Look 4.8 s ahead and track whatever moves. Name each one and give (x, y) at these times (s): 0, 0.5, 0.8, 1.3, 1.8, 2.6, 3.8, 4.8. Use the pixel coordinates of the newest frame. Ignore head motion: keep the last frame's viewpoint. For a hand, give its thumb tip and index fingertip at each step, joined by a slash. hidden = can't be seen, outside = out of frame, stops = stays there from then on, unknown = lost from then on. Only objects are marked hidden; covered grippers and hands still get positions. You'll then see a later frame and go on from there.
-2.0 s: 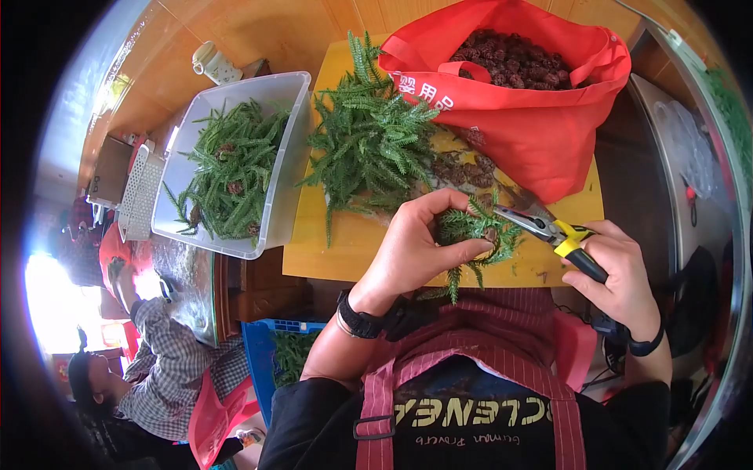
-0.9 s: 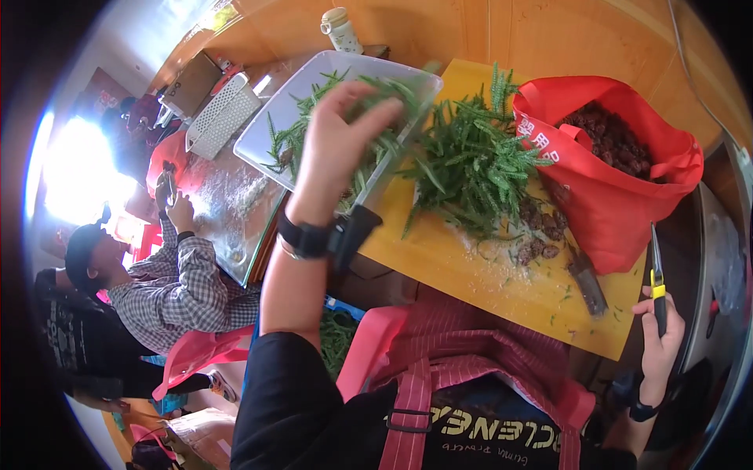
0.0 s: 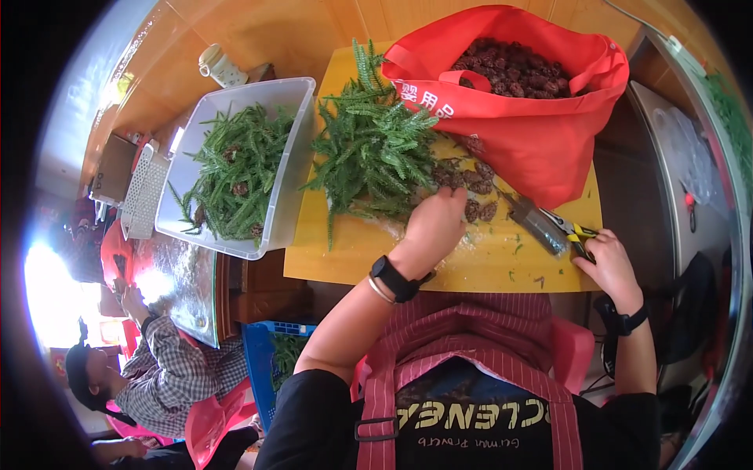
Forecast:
yellow and black pliers: (572, 231) hidden hidden hidden (592, 243) stops
small brown pine cone: hidden (466, 224) (469, 230) (471, 214) (478, 217) (477, 227) (486, 274) (487, 266)
thin wire: hidden hidden hidden (514, 220) (496, 225) (499, 224) hidden hidden
left hand: (461, 226)/(457, 204) (460, 227)/(464, 202) (461, 228)/(461, 207) (461, 224)/(452, 209) (471, 237)/(469, 194) (456, 228)/(469, 205) (478, 283)/(493, 270) (485, 274)/(495, 254)
right hand: (580, 261)/(591, 255) (511, 187)/(514, 185) (497, 182)/(503, 182) (541, 214)/(546, 211) (515, 231)/(523, 227) (508, 228)/(517, 224) (507, 300)/(480, 253) (496, 274)/(505, 259)

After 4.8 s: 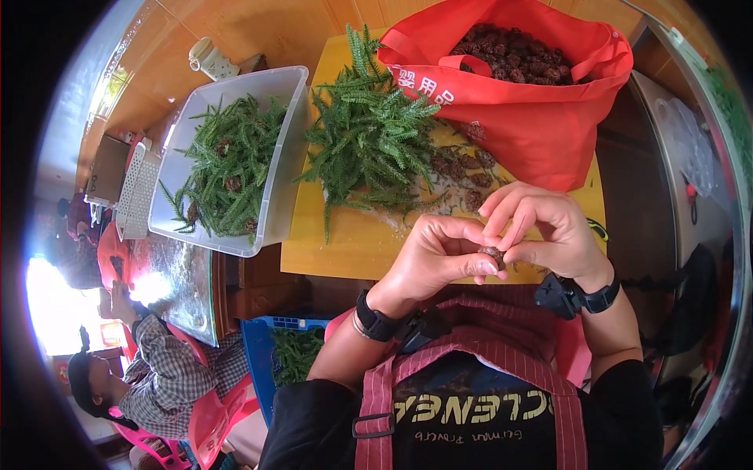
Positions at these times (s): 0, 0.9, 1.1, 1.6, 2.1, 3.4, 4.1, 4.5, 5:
yellow and black pliers: (592, 228) (592, 228) (592, 228) (592, 228) (592, 228) (602, 233) (539, 236) stops
small brown pine cone: (492, 258) (497, 255) (494, 250) (493, 246) (494, 248) (463, 209) (470, 224) (474, 227) (476, 229)
thin wire: hidden hidden hidden (489, 222) (510, 219) hidden hidden hidden hidden
left hand: (490, 267)/(499, 246) (484, 256)/(499, 238) (489, 255)/(499, 236) (493, 256)/(491, 239) (491, 253)/(497, 235) (447, 204)/(459, 188) (458, 216)/(467, 204) (461, 221)/(470, 208) (462, 225)/(470, 212)
right hand: (502, 267)/(511, 251) (507, 259)/(525, 248) (508, 252)/(517, 243) (506, 246)/(513, 237) (509, 246)/(521, 242) (609, 253)/(614, 249) (557, 268)/(568, 253) (558, 270)/(571, 256) (558, 271)/(572, 260)

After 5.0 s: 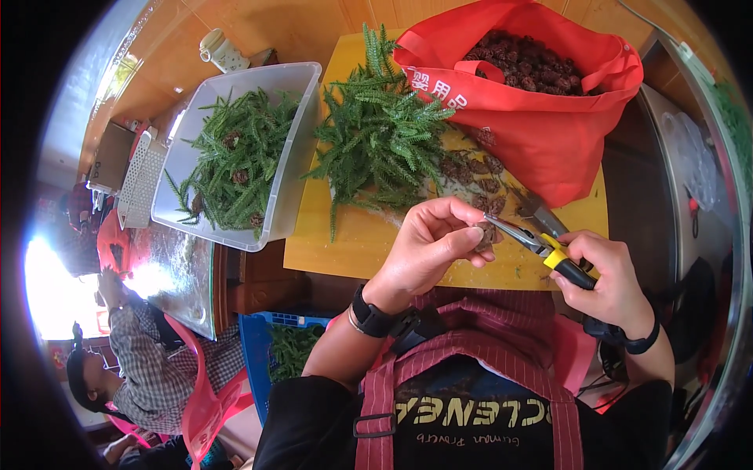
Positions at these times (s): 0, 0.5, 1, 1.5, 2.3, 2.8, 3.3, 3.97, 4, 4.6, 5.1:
yellow and black pliers: (547, 248) (548, 241) (548, 238) (553, 236) (548, 217) hidden hidden hidden hidden hidden (561, 211)
small brown pine cone: (485, 234) (487, 216) (488, 210) (493, 208) (475, 205) (506, 209) (512, 213) (527, 230) (527, 229) (520, 237) (590, 253)
thin wire: hidden hidden hidden hidden hidden (519, 180) (518, 174) hidden hidden hidden (617, 233)
green fir sprig: hidden hidden hidden hidden hidden hidden (412, 120) (490, 194) (493, 191) (497, 184) (491, 194)
left hand: (471, 230)/(479, 217) (485, 226)/(485, 207) (490, 222)/(479, 197) (488, 216)/(482, 200) (467, 210)/(456, 199) (478, 207)/(479, 193) (410, 114)/(409, 103) (459, 172)/(474, 168) (467, 186)/(474, 167) (471, 196)/(467, 165) (472, 209)/(458, 186)
right hand: (562, 279)/(576, 269) (561, 273)/(574, 265) (561, 269)/(572, 260) (565, 265)/(575, 256) (561, 239)/(572, 229) (516, 201)/(496, 184) (519, 201)/(505, 204) (528, 230)/(523, 229) (527, 228)/(521, 226) (525, 239)/(509, 230) (582, 265)/(575, 230)

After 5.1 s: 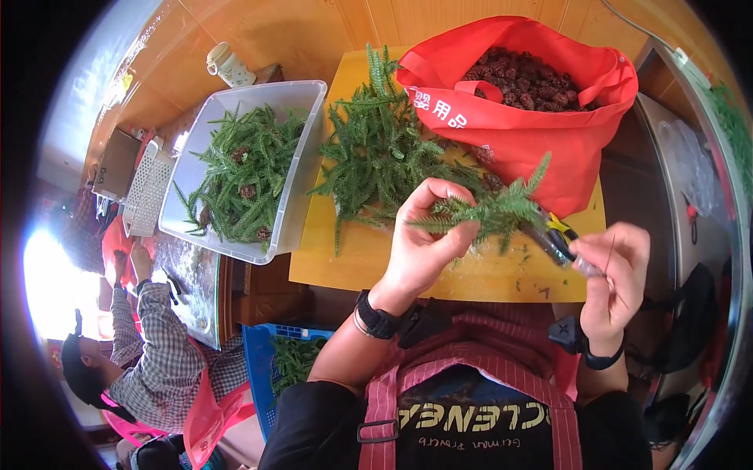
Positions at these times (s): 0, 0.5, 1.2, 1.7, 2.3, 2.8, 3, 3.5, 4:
small brown pine cone: (586, 266) (523, 264) (512, 241) (514, 236) hidden hidden hidden (513, 282) (505, 281)
thin wire: (612, 246) hidden hidden hidden hidden hidden (508, 226) hidden hidden
green fir sprig: (492, 211) (499, 232) (501, 226) (504, 223) (505, 228) (508, 240) (515, 262) (511, 273) (512, 269)
left hand: (474, 225)/(461, 204) (485, 239)/(471, 222) (494, 241)/(484, 230) (495, 237)/(489, 229) (501, 240)/(492, 235) (485, 252)/(485, 248) (496, 274)/(499, 266) (503, 285)/(505, 275) (505, 277)/(498, 265)
right hand: (579, 277)/(572, 244) (508, 278)/(523, 256) (512, 258)/(544, 224) (507, 250)/(543, 218) (510, 248)/(549, 213) (543, 263)/(561, 219) (536, 281)/(526, 238) (533, 274)/(543, 258) (544, 260)/(539, 248)

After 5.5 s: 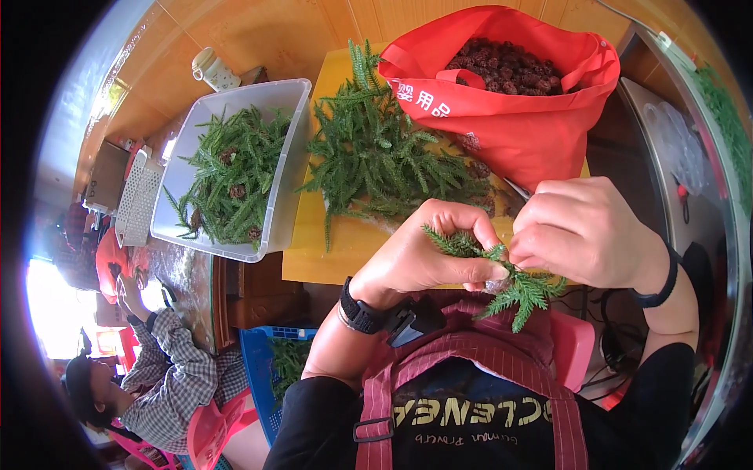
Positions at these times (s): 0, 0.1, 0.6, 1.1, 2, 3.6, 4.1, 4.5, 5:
small brown pine cone: (497, 282) (496, 282) (493, 280) (496, 280) (504, 273) (491, 263) (491, 269) (491, 273) (490, 279)
green fir sprig: (504, 268) (505, 264) (501, 264) (504, 265) (508, 255) (500, 247) (496, 227) (498, 238) (501, 262)
left hand: (500, 273)/(493, 259) (501, 269)/(492, 256) (498, 268)/(480, 253) (503, 270)/(491, 255) (506, 264)/(495, 250) (495, 253)/(485, 239) (486, 235)/(481, 225) (491, 250)/(485, 239) (496, 268)/(491, 253)
right hand: (524, 267)/(534, 252) (529, 257)/(537, 245) (547, 250)/(519, 245) (528, 256)/(531, 252) (532, 246)/(537, 240) (536, 234)/(526, 214) (527, 214)/(527, 198) (531, 233)/(532, 221) (536, 244)/(538, 229)

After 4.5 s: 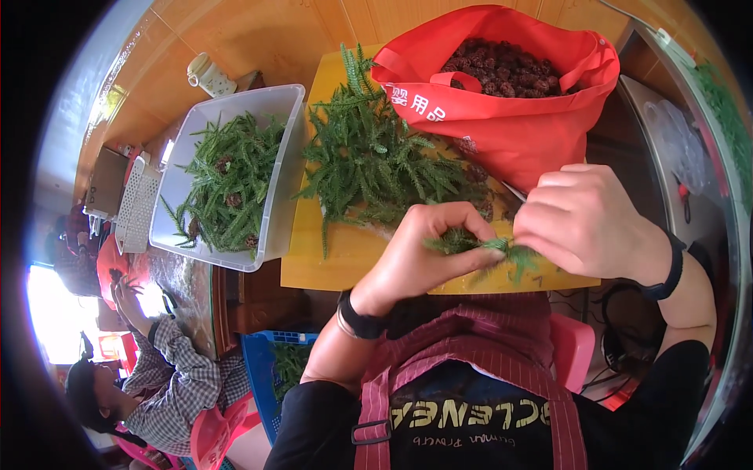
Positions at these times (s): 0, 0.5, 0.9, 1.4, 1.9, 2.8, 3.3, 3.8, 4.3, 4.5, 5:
yellow and black pliers: (516, 194) (516, 194) (516, 194) (516, 194) (516, 194) (548, 222) (538, 242) (536, 243) (538, 245) (539, 246) (559, 234)
small brown pine cone: (487, 283) (486, 289) (493, 262) (487, 284) (488, 255) (485, 270) (482, 273) (480, 273) (481, 275) (481, 275) (469, 271)
thin wire: hidden (509, 258) (513, 233) (509, 252) hidden hidden hidden hidden hidden hidden hidden
green fir sprig: (494, 247) (497, 271) (495, 245) (497, 266) (495, 240) (497, 258) (494, 261) (494, 262) (495, 264) (495, 264) (483, 256)
left hand: (488, 258)/(482, 247) (492, 278)/(487, 262) (485, 251)/(478, 240) (493, 275)/(488, 261) (484, 247)/(479, 235) (489, 259)/(485, 249) (489, 258)/(485, 250) (487, 258)/(484, 248) (487, 259)/(486, 251) (488, 259)/(484, 252) (475, 251)/(470, 239)
right hand: (528, 242)/(529, 230) (533, 253)/(534, 239) (533, 230)/(529, 214) (523, 248)/(532, 235) (544, 198)/(540, 170) (567, 261)/(549, 254) (559, 278)/(542, 273) (558, 280)/(543, 276) (555, 280)/(550, 281) (555, 279)/(555, 280) (568, 271)/(556, 252)

